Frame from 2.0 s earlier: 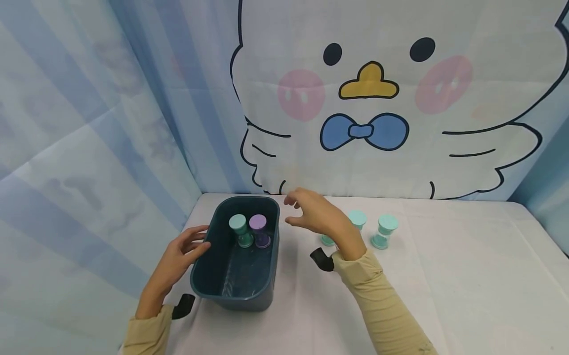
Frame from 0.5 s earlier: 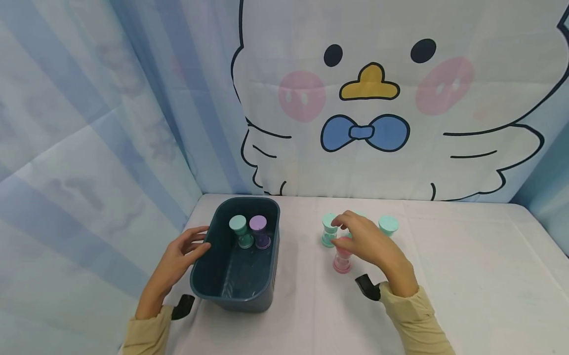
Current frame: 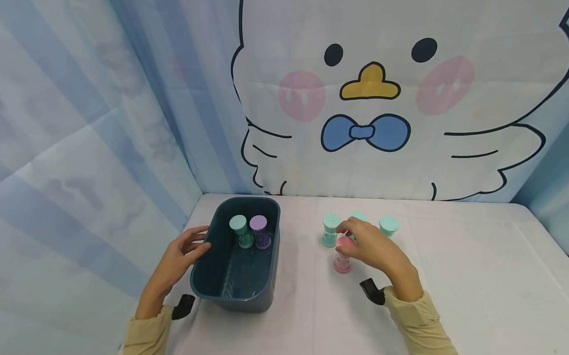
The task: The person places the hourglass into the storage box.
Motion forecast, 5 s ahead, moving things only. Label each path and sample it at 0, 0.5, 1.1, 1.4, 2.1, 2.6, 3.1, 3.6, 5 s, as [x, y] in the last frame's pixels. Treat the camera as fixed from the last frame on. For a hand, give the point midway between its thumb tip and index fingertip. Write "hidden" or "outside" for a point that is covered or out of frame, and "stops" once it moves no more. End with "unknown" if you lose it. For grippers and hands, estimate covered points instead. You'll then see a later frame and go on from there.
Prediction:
pink hourglass: [343, 255] [343, 256] [341, 254] [337, 249] [326, 235] [316, 225] [305, 221] [296, 219] [256, 222]
right hand: [340, 240] [340, 245] [338, 242] [336, 237] [327, 224] [318, 217] [305, 213] [295, 211] [255, 212]

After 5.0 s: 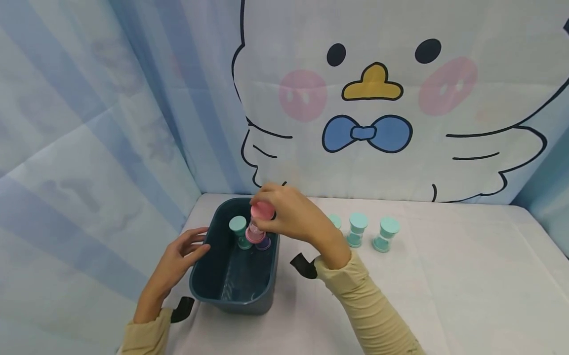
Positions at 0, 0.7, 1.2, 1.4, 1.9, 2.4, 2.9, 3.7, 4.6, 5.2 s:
pink hourglass: [258, 224] [247, 232] [244, 237] [242, 238] [237, 244] [240, 249] stops
right hand: [256, 213] [243, 223] [238, 226] [236, 227] [229, 232] [230, 237] [230, 244] [231, 244] [237, 239] [251, 233]

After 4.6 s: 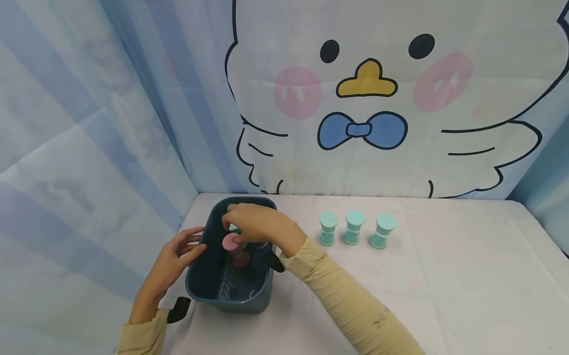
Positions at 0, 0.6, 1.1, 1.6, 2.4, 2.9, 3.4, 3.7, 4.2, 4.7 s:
right hand: [232, 237] [246, 231] [263, 227] [277, 221] [300, 220] [311, 221] [319, 220] [321, 222] [322, 222] [316, 217]

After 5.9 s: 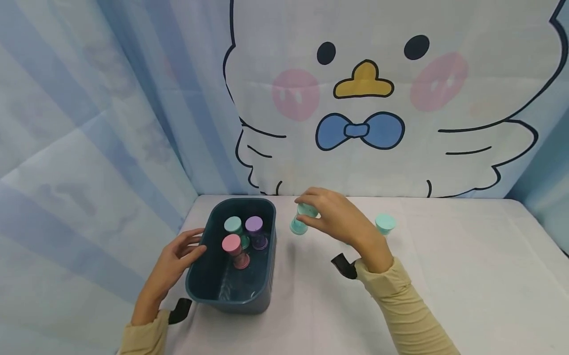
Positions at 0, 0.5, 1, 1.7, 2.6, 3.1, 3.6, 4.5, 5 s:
mint green hourglass: [302, 219] [293, 220] [280, 223] [264, 226] [257, 237] [255, 243] [258, 244] [255, 252] [255, 252]
right hand: [299, 212] [289, 214] [277, 217] [260, 222] [252, 232] [248, 237] [250, 239] [250, 248] [250, 249]

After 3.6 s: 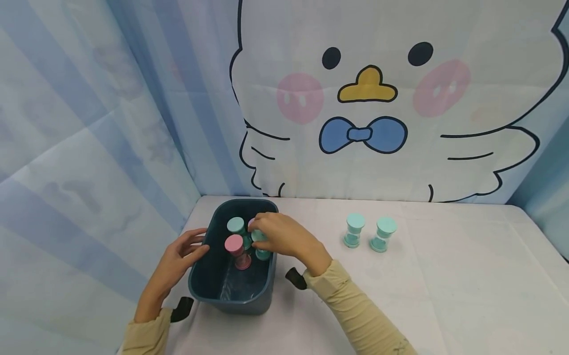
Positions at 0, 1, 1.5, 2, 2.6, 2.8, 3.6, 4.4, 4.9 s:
right hand: [253, 239] [252, 249] [252, 249] [255, 244] [268, 234] [274, 232] [305, 227] [326, 224] [336, 225]

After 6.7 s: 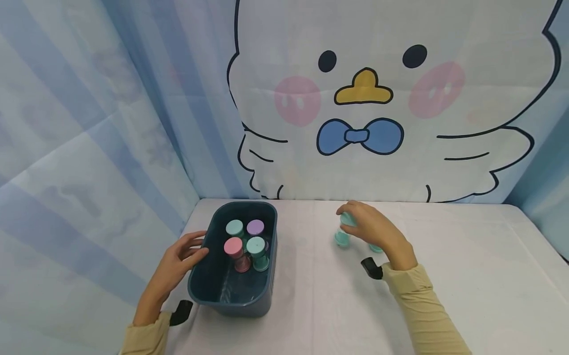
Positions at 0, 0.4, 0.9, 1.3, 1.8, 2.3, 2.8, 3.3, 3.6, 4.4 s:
mint green hourglass: [345, 231] [340, 227] [333, 226] [327, 227] [313, 231] [297, 229] [277, 229] [270, 227] [258, 227] [245, 230]
right hand: [341, 222] [337, 219] [332, 218] [327, 219] [316, 221] [301, 220] [283, 219] [272, 219] [260, 219] [242, 227]

